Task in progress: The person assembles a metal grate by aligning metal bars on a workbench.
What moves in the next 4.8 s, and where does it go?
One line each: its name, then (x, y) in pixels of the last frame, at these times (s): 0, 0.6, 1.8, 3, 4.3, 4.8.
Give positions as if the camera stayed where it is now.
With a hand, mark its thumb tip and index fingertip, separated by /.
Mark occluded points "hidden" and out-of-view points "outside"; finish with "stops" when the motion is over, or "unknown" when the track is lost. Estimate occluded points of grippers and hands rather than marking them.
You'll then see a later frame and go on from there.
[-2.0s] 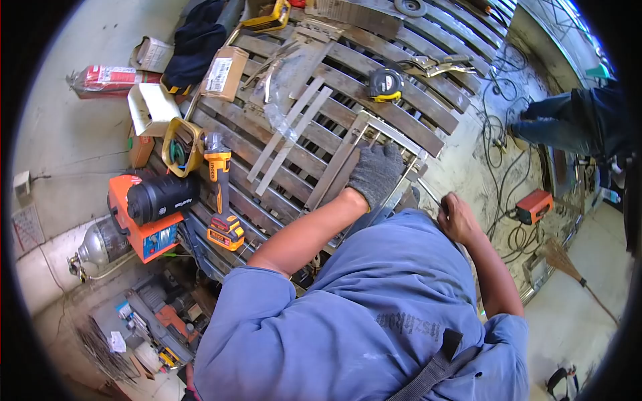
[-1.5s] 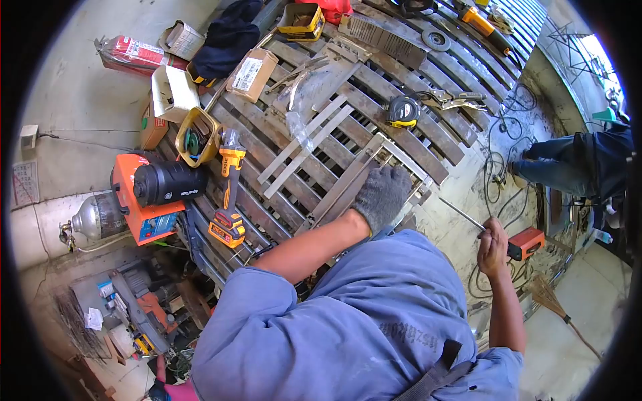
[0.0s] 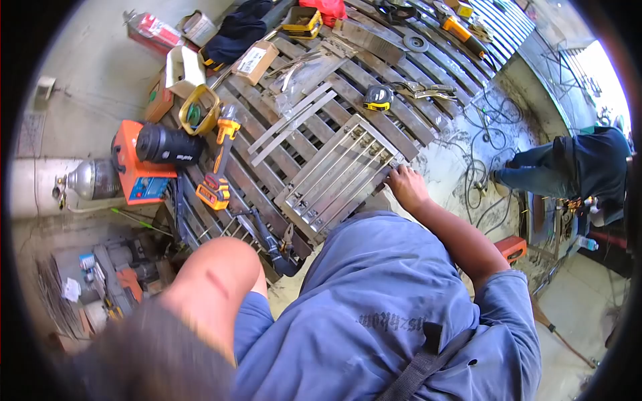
metal rod grate on steel backing plate: (341, 178) (341, 178) (341, 178) (341, 178) (326, 152) (335, 160)
flat metal file with black handle: hidden (386, 174) (424, 180) (435, 180) (314, 159) (318, 164)
right hand: (390, 182)/(394, 176) (386, 185)/(393, 174) (449, 203)/(443, 194) (450, 207)/(448, 203) (324, 136)/(314, 133) (324, 139)/(317, 136)

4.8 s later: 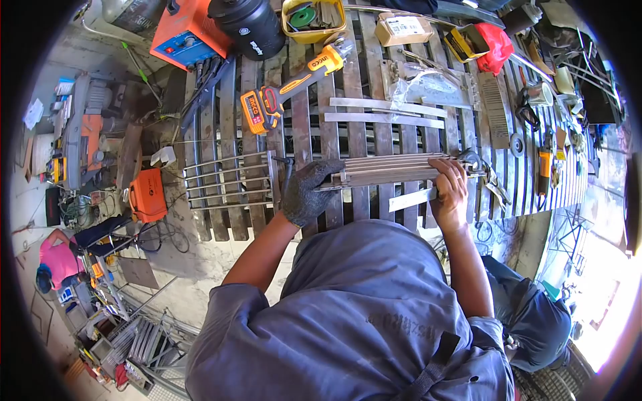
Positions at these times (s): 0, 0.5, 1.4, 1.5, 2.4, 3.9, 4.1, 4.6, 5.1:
metal rod grate on steel backing plate: (389, 169) (387, 167) (388, 165) (384, 165) (408, 164) (407, 163) (403, 161) (396, 169) (396, 170)
flat metal file with black handle: (414, 198) (414, 196) (414, 178) (416, 166) (332, 141) (329, 143) (370, 82) (467, 187) (453, 213)
left hand: (339, 185)/(340, 163) (337, 184)/(324, 171) (329, 176)/(328, 166) (327, 176)/(327, 167) (327, 171)/(326, 165) (328, 172)/(326, 165) (327, 168)/(326, 161) (328, 176)/(329, 168) (332, 187)/(331, 178)
right hand: (435, 183)/(438, 181) (436, 185)/(438, 177) (427, 193)/(440, 176) (428, 182)/(442, 169) (345, 104)/(327, 114) (341, 102)/(322, 110) (407, 69)/(392, 61) (479, 204)/(479, 202) (452, 237)/(456, 232)

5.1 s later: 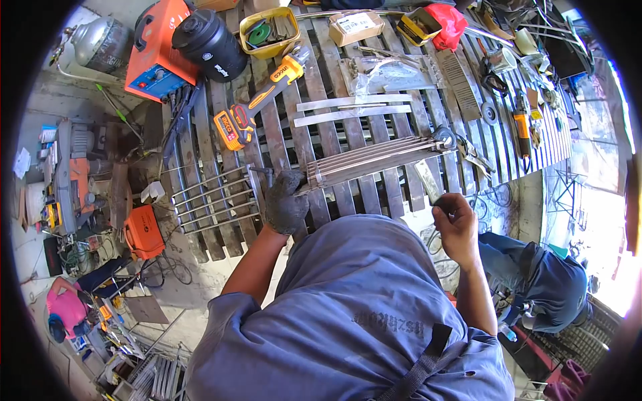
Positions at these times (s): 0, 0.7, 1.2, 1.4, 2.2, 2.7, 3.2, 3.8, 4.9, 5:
metal rod grate on steel backing plate: (373, 161) (368, 161) (368, 158) (368, 159) (365, 158) (368, 161) (368, 162) (365, 164) (381, 187) (378, 186)
flat metal file with black handle: (431, 185) (395, 157) (393, 152) (394, 151) (394, 149) (395, 155) (396, 157) (394, 159) (449, 222) (457, 220)
left hand: (309, 184)/(307, 176) (305, 186)/(304, 175) (308, 181)/(306, 168) (306, 180)/(306, 169) (304, 180)/(308, 171) (306, 185)/(309, 171) (307, 184)/(309, 172) (309, 192)/(305, 173) (316, 222)/(316, 211) (317, 222)/(316, 213)
right hand: (435, 208)/(438, 203) (398, 170)/(405, 159) (396, 165)/(406, 162) (396, 165)/(405, 162) (396, 165)/(405, 162) (397, 170)/(406, 166) (399, 172)/(405, 167) (398, 174)/(405, 167) (444, 216)/(444, 228) (452, 214)/(453, 227)

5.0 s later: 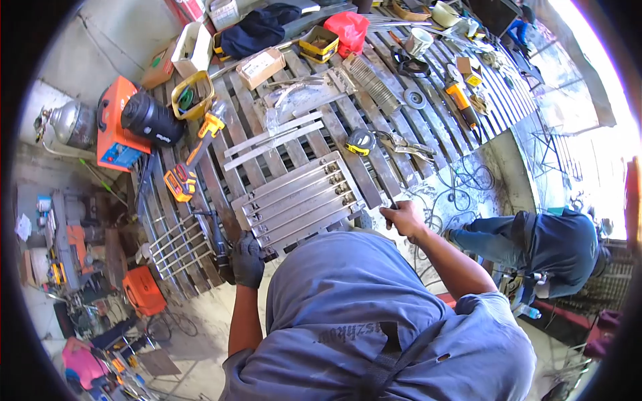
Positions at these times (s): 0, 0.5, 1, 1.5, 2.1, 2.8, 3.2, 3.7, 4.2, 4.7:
flat metal file with black handle: (389, 214) (410, 199) (410, 187) (412, 202) (447, 229) (546, 323) (517, 341) (437, 222) (373, 183) (373, 192)
left hand: (258, 249)/(254, 240) (263, 252)/(253, 232) (299, 227)/(285, 192) (313, 218)/(306, 176) (305, 222)/(293, 185) (325, 219)/(304, 184) unknown
right hand: (381, 210)/(389, 222) (400, 201)/(410, 208) (411, 196)/(421, 195) (411, 210)/(419, 215) (438, 214)/(450, 219) (525, 361)/(505, 379) (491, 374)/(464, 393) (405, 269)/(379, 228) (375, 200)/(380, 192) (379, 208)/(380, 193)

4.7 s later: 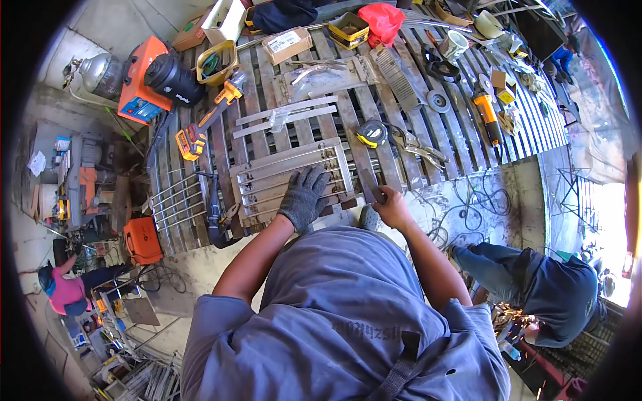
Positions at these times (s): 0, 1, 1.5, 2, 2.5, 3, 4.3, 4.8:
flat metal file with black handle: (372, 186) (377, 174) (372, 160) (370, 165) (370, 164) (370, 164) (370, 164) (331, 163)
left hand: (327, 201)/(324, 175) (305, 195)/(288, 168) (311, 207)/(305, 180) (281, 223)/(275, 208) (314, 195)/(293, 169) (317, 196)/(301, 166) (290, 235)/(283, 221) (256, 246)/(255, 245)
right hand: (374, 204)/(379, 189) (380, 189)/(385, 181) (378, 169)/(383, 161) (380, 169)/(384, 162) (380, 168)/(381, 161) (379, 168)/(381, 161) (378, 168)/(381, 162) (342, 167)/(334, 157)

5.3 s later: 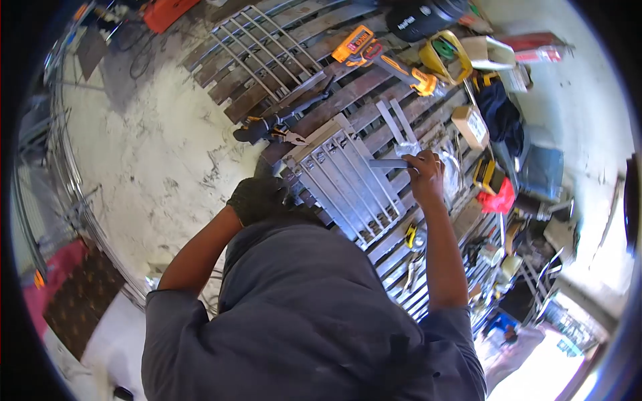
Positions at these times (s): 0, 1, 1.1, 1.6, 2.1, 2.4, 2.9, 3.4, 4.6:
flat metal file with black handle: (390, 163) (358, 141) stops
left hand: (284, 197)/(280, 191) (313, 191)/(307, 179) (313, 192)/(307, 180) (308, 190)/(306, 182) (308, 189)/(304, 183) (309, 188)/(305, 181) (311, 189)/(303, 182) (307, 186)/(300, 186) (315, 194)/(306, 188)
right hand: (411, 169)/(406, 158) (371, 149)/(363, 138) (370, 151)/(362, 140) (366, 145)/(359, 138) stops

